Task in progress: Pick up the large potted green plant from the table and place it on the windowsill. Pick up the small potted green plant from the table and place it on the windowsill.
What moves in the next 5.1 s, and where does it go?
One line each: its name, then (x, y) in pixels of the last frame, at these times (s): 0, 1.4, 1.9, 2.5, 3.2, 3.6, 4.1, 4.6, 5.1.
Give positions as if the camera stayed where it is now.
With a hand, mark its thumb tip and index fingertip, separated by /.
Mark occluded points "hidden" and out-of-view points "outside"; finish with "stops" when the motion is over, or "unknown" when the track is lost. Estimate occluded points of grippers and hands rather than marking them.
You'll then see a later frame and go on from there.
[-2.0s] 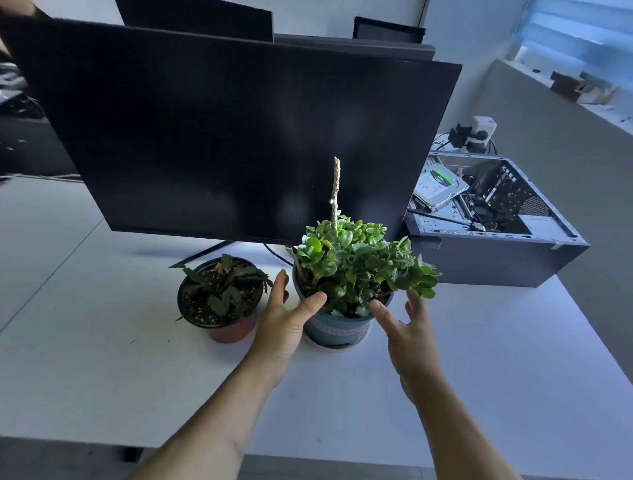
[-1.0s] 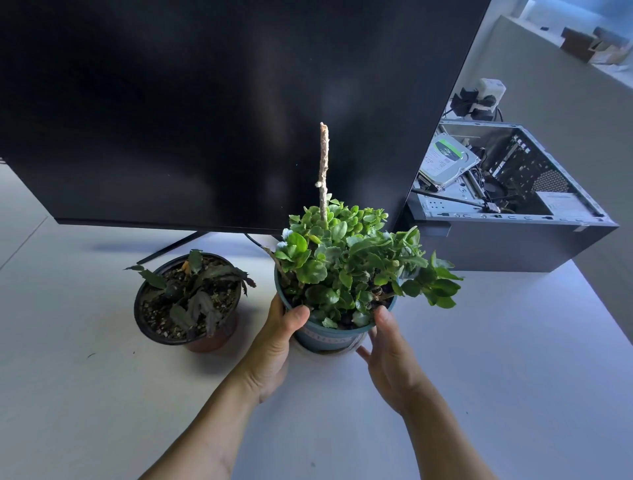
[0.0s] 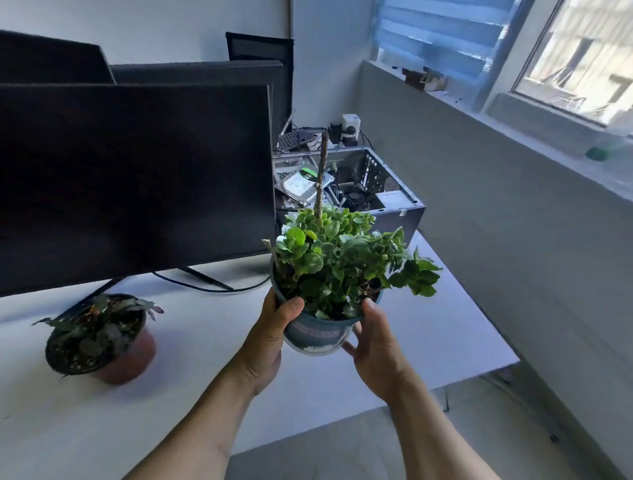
large leafy plant in teal pot: (326, 284) outside outside outside outside outside stops
left hand: (315, 307)/(312, 275) outside outside outside outside outside outside outside/(521, 282) (61, 349)/(119, 297)
right hand: (356, 304)/(337, 288) outside unknown

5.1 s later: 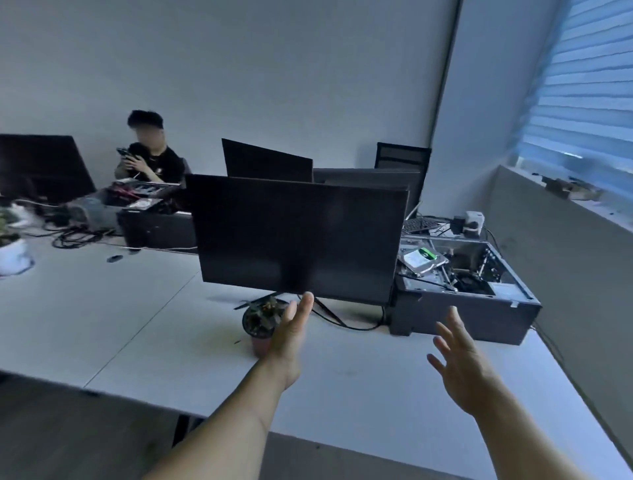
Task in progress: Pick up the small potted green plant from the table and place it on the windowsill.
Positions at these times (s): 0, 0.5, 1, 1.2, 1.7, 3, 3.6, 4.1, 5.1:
small plant in red-brown pot: (265, 326) (265, 326) (265, 326) (265, 326) (276, 322) outside outside hidden hidden
left hand: (312, 289)/(313, 287) (221, 290)/(232, 298) (238, 303)/(241, 312) (244, 308)/(257, 317) (254, 310)/(271, 319) outside outside unknown
right hand: (448, 310)/(441, 305) (298, 302)/(309, 307) (291, 317)/(296, 325) (288, 317)/(287, 326) (300, 317)/(286, 324) outside unknown

